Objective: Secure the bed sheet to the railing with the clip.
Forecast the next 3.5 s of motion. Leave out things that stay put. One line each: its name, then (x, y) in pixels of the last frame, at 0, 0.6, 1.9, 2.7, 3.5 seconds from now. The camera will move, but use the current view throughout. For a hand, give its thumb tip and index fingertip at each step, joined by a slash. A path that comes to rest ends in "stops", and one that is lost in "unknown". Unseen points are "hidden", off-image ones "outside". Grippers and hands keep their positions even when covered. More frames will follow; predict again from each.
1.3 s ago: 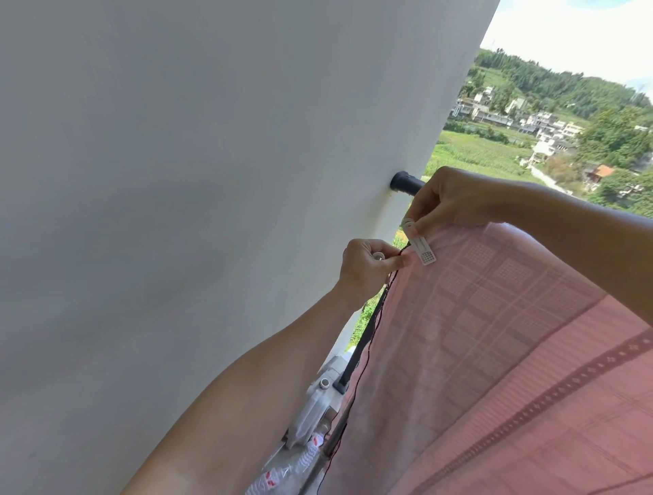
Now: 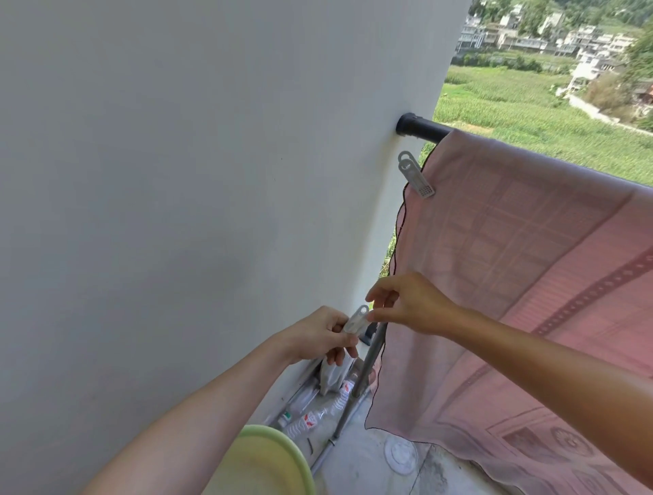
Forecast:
translucent gray plastic clip: (356, 322) (428, 291) (376, 254) (365, 308) (367, 311)
pink patterned bed sheet: (525, 306) (519, 319) (470, 303) (472, 325) (474, 336)
left hand: (356, 339)/(355, 343) (408, 300)/(402, 275) (370, 310)/(370, 312) (373, 326)/(370, 330) (353, 335)/(358, 332)
right hand: (365, 318)/(366, 306) (440, 287)/(443, 288) (368, 263)/(358, 243) (359, 305)/(359, 301) (371, 302)/(365, 300)

